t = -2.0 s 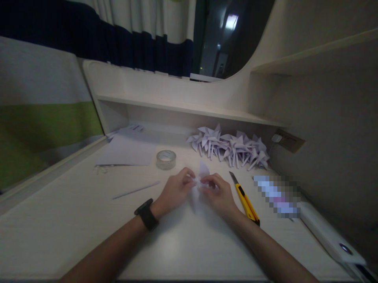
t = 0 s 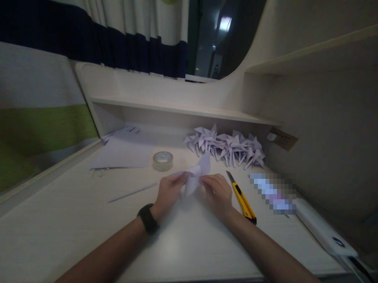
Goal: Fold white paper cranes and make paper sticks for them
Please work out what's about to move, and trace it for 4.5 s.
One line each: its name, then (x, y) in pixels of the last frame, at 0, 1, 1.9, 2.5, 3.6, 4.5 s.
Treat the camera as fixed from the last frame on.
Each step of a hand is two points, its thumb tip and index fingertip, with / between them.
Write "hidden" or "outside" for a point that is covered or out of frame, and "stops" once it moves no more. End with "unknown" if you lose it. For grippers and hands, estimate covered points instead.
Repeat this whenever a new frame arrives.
folded white paper pinwheel: (196, 175) (199, 175) (197, 174) (199, 174) (200, 176) (202, 183)
left hand: (188, 174)/(191, 181) (192, 178)/(196, 179) (189, 177)/(194, 176) (191, 181)/(196, 175) (192, 183)/(198, 181) (194, 181)/(197, 177)

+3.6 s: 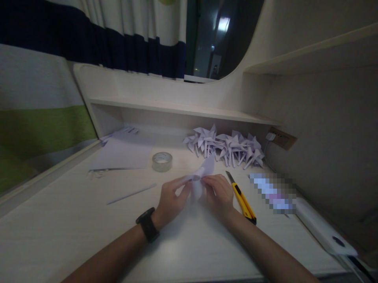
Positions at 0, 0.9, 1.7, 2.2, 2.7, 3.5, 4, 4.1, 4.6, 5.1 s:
folded white paper pinwheel: (199, 176) (201, 184) (206, 186) (201, 181) (201, 174) (201, 174) (199, 174) (199, 174) (201, 180) (199, 188)
left hand: (192, 184)/(197, 182) (193, 181)/(196, 178) (195, 183)/(198, 178) (193, 186)/(200, 177) (199, 192)/(200, 178) (197, 190)/(201, 180) (197, 188)/(197, 184) (197, 188)/(197, 186) (188, 177)/(195, 175) (193, 182)/(192, 189)
right hand: (207, 184)/(202, 182) (208, 184)/(203, 181) (206, 189)/(204, 186) (208, 183)/(204, 182) (205, 185)/(202, 183) (203, 187)/(201, 186) (202, 187)/(199, 185) (202, 187)/(199, 185) (207, 184)/(203, 182) (203, 187)/(197, 189)

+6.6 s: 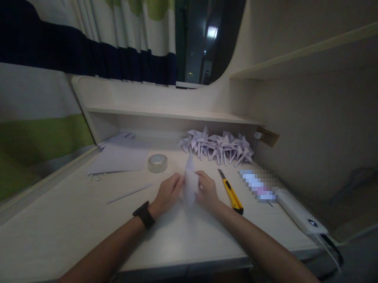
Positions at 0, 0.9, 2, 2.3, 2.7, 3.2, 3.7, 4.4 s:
folded white paper pinwheel: (190, 181) (199, 173) (194, 177) (194, 176) (193, 177) (193, 176) (192, 179) (190, 182)
thin rolled paper stick: (130, 193) (150, 184) (172, 188) (172, 191) (173, 190) (174, 190) (174, 194) (175, 201)
left hand: (183, 179)/(182, 187) (156, 180)/(159, 176) (182, 177)/(186, 171) (184, 178)/(188, 172) (184, 178)/(188, 173) (185, 179)/(188, 173) (183, 174)/(187, 175) (182, 177)/(180, 184)
right hand: (195, 183)/(189, 183) (205, 168)/(202, 174) (199, 181)/(194, 179) (198, 180)/(194, 179) (198, 180)/(194, 180) (195, 179)/(193, 182) (196, 182)/(193, 182) (196, 184)/(192, 186)

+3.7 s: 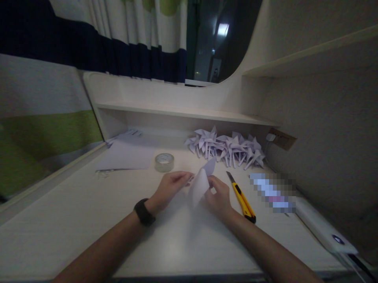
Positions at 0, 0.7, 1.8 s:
thin rolled paper stick: (183, 198) (184, 206) (186, 217)
left hand: (192, 176)/(196, 177) (190, 179)/(188, 186) (191, 179)/(188, 189)

